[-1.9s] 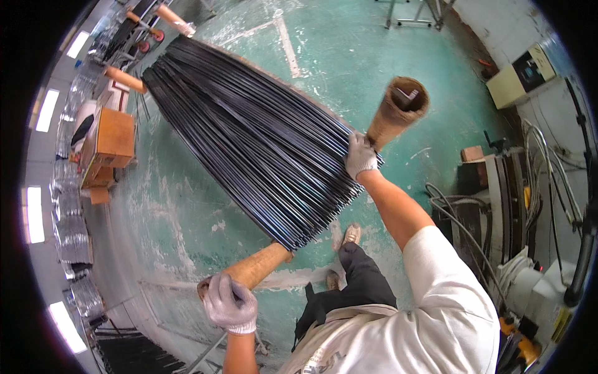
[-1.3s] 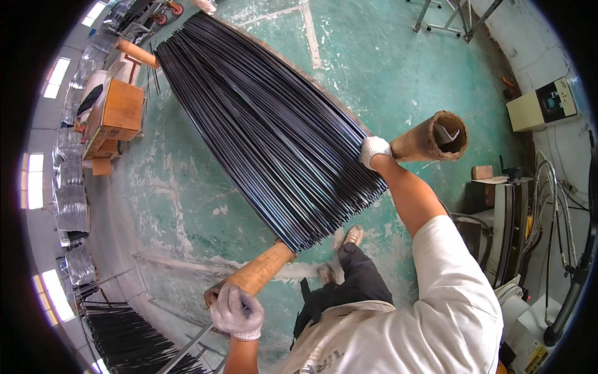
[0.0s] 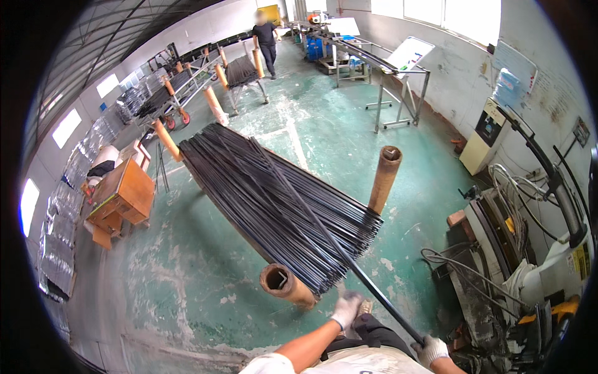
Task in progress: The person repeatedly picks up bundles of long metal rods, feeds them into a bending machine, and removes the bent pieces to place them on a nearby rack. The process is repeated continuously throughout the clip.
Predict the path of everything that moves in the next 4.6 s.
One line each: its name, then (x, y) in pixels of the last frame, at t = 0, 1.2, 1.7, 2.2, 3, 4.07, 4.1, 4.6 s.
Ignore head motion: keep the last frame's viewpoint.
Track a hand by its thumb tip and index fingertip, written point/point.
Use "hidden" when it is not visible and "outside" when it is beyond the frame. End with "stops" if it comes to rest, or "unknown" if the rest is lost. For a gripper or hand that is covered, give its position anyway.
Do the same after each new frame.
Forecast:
bundle of black metal rods: (320, 227) (412, 252) (417, 283) (469, 350) (537, 360) (539, 356) stops
left hand: (359, 297)/(359, 295) (490, 309)/(490, 304) (466, 321)/(469, 316) (459, 291)/(461, 285) (531, 264)/(530, 268) (527, 231)/(529, 234) (528, 230)/(529, 234) (531, 241)/(531, 245)
right hand: (413, 347)/(423, 347) outside/(463, 373) outside/(478, 372) outside unknown

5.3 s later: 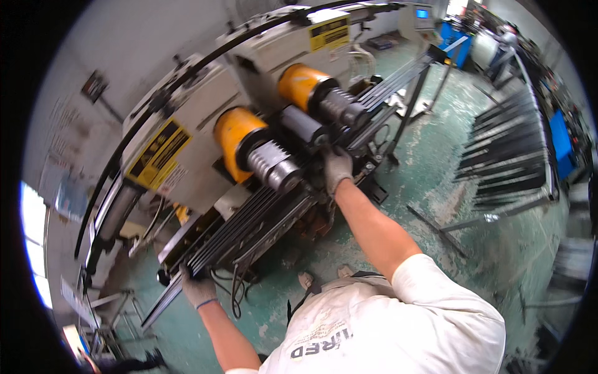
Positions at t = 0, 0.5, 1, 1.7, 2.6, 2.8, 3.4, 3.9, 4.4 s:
bundle of black metal rods: (308, 159) (306, 163) (275, 192) (253, 208) (304, 177) (309, 175) (336, 193) (332, 162) (317, 150)
left hand: (178, 265)/(184, 255) (180, 273)/(184, 263) (151, 320)/(150, 314) (149, 317)/(144, 317) (145, 326)/(143, 319) (142, 330)/(144, 319) (223, 291)/(227, 285) (223, 275)/(219, 270) (173, 276)/(179, 264)
right hand: (323, 141)/(319, 147) (360, 194)/(361, 193) (370, 263)/(372, 264) (364, 261)/(366, 262) (346, 272)/(354, 273) (337, 268)/(345, 269) (343, 228)/(348, 224) (346, 238)/(353, 238) (403, 195)/(410, 196)

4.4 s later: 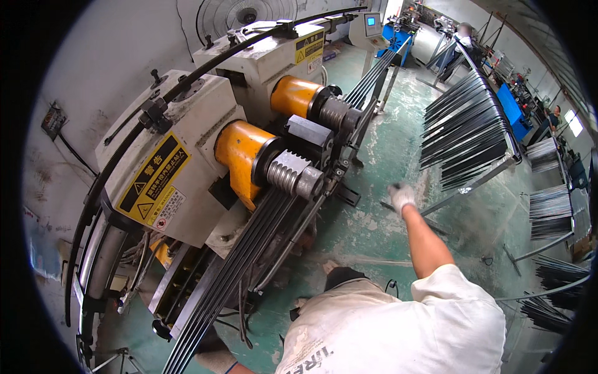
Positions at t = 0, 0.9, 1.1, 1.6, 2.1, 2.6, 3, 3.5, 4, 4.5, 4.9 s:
bundle of black metal rods: (304, 161) (328, 143) (342, 134) (336, 148) (351, 139) (350, 146) (353, 142) (348, 142) (355, 137) (323, 153) (324, 158)
left hand: (185, 328)/(186, 312) (69, 332)/(67, 312) unknown
right hand: (388, 187)/(392, 186) (347, 64)/(353, 47) (359, 30)/(365, 15) outside outside outside outside outside (368, 130)/(371, 126) (313, 150)/(309, 146) (308, 147)/(302, 144)

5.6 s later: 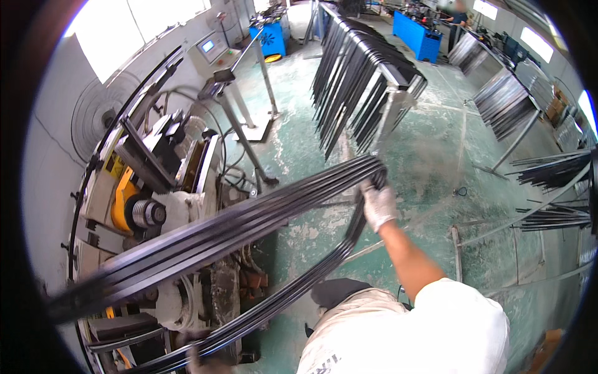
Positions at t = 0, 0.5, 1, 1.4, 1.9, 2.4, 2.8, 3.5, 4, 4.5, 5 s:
bundle of black metal rods: (360, 210) (433, 110) (402, 75) (391, 61) (373, 49) (363, 36) (355, 28) (344, 16) (335, 12) hidden hidden
stack of U-shaped black rods: (364, 75) (364, 75) (364, 75) (359, 55) (350, 48) (349, 35) (348, 25) (344, 10) (338, 4) stops
left hand: (189, 347)/(192, 333) (339, 257)/(344, 248) (396, 96)/(386, 84) (384, 60)/(382, 47) (371, 47)/(367, 38) (360, 34)/(357, 28) (353, 27)/(350, 23) (342, 15)/(341, 11) (344, 21)/(341, 18) (357, 31)/(351, 27) (405, 91)/(403, 95)
right hand: (363, 175)/(363, 186) (422, 88)/(422, 88) (392, 66)/(392, 62) (392, 59)/(388, 51) (371, 47)/(368, 39) (361, 35)/(359, 28) (354, 27)/(351, 22) (340, 16)/(340, 13) (337, 10)/(336, 9) (324, 19)/(325, 21) (318, 28)/(320, 31)

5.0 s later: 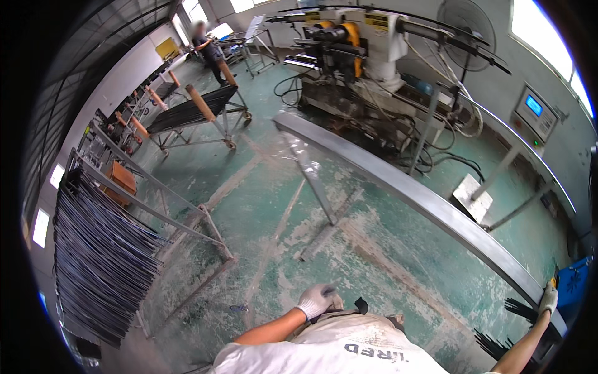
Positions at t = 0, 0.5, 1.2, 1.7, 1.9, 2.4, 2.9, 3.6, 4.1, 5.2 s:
left hand: (331, 295)/(332, 289) (297, 248)/(300, 244) (240, 171)/(243, 173) (200, 116)/(201, 115) (193, 104)/(193, 102) (186, 86)/(185, 85) (191, 84)/(190, 83) (188, 90)/(188, 91) stops
right hand: (551, 280)/(545, 290) (427, 218)/(451, 224) (303, 207)/(311, 212) (289, 183)/(291, 184) (283, 152)/(287, 154) (234, 98)/(237, 99) (225, 107)/(228, 106) (229, 94)/(230, 93) (216, 105)/(218, 101) (215, 106)/(219, 106)

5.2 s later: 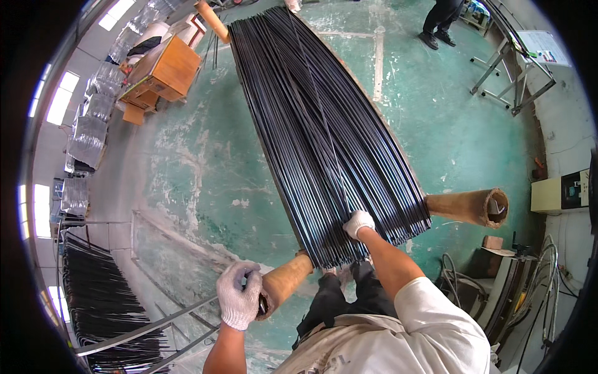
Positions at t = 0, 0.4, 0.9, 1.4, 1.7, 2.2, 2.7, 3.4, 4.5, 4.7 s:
bundle of black metal rods: (322, 131) (327, 130) (328, 161) (329, 191) (328, 224) (346, 319) outside outside outside outside
left hand: (254, 274)/(255, 271) (252, 274)/(252, 271) (279, 292)/(276, 289) (331, 350)/(332, 346) (347, 263)/(354, 274) (356, 303)/(361, 315) outside outside outside (504, 367)/(501, 370)
right hand: (345, 226)/(355, 220) (347, 220)/(356, 222) (360, 266)/(369, 258) (360, 302)/(369, 299) (358, 359)/(368, 354) outside outside outside outside outside

